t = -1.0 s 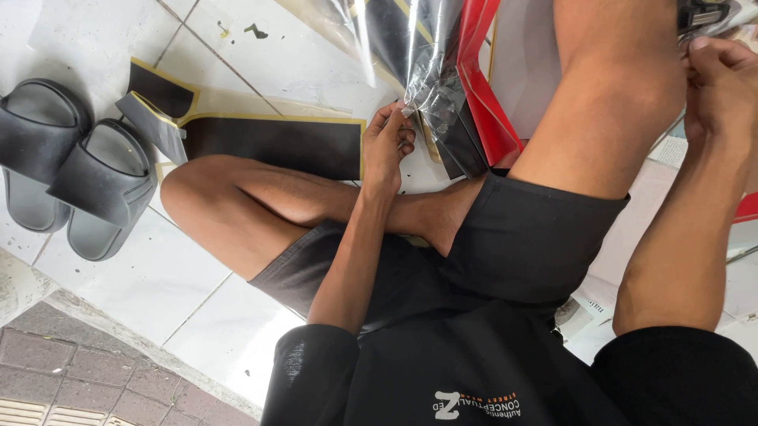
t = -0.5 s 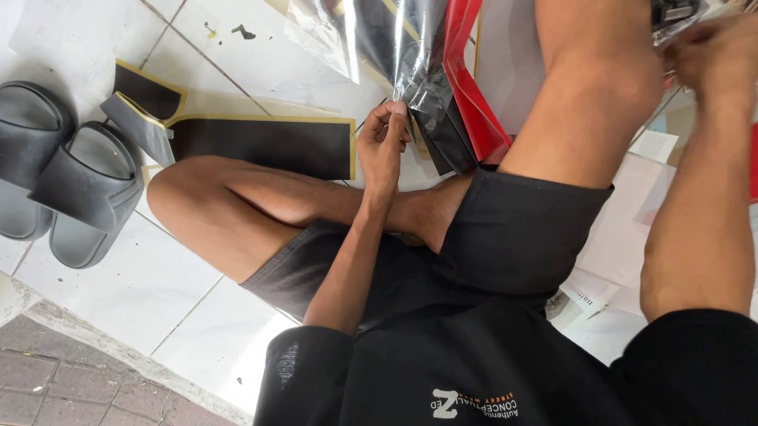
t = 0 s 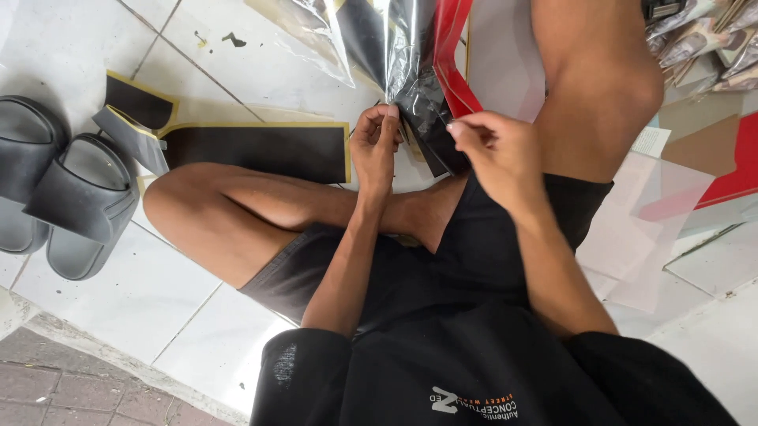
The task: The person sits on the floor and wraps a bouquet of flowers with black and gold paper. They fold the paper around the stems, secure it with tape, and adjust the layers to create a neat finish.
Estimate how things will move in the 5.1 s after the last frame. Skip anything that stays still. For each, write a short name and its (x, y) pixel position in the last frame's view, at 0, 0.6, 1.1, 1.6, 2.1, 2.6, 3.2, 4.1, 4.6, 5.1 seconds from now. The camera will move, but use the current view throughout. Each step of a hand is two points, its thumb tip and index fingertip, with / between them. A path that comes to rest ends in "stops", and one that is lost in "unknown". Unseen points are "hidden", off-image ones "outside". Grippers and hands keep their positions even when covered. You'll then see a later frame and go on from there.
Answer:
bouquet wrap of clear film with black and red paper: (409, 62) (404, 66) (405, 70) (401, 72) (410, 60) (415, 41) (380, 44) (365, 53) stops
gold paper sheet with grey backing: (503, 62) (503, 62) (503, 62) (503, 62) (503, 62) (503, 62) (522, 43) (490, 132) (521, 201) (462, 230)
left hand: (393, 110)/(394, 113) (393, 110)/(396, 114) (395, 112)/(398, 115) (383, 113)/(391, 116) (389, 116)/(395, 117) (430, 120)/(382, 106) (387, 121)/(347, 105) (449, 170)/(435, 125) (520, 288)/(489, 198) (434, 257)/(436, 216)
right hand: (459, 124)/(454, 124) (439, 115)/(450, 135) (454, 134)/(457, 128) (462, 144)/(449, 126) (654, 22)/(638, 4) (456, 103)/(458, 84) (505, 98)/(505, 88) (490, 148)/(510, 132) (529, 153)/(521, 151) (554, 220)/(496, 140)

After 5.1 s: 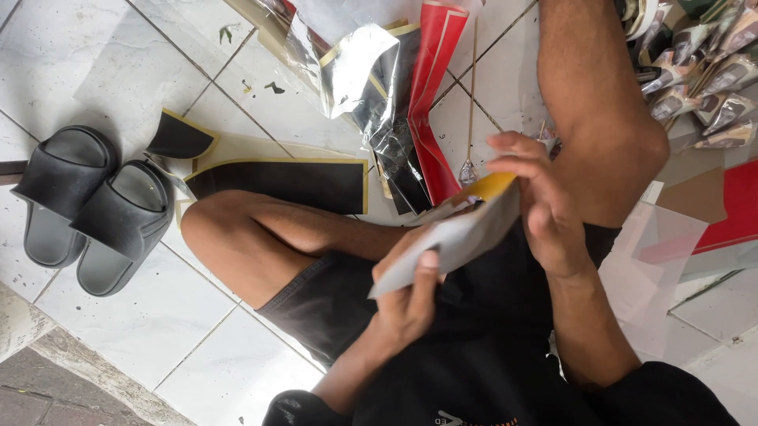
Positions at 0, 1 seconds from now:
gold paper sheet with grey backing: (456, 233) (415, 145)
left hand: (432, 260)/(435, 226) (335, 178)/(295, 170)
right hand: (533, 224)/(486, 162) (450, 110)/(470, 111)

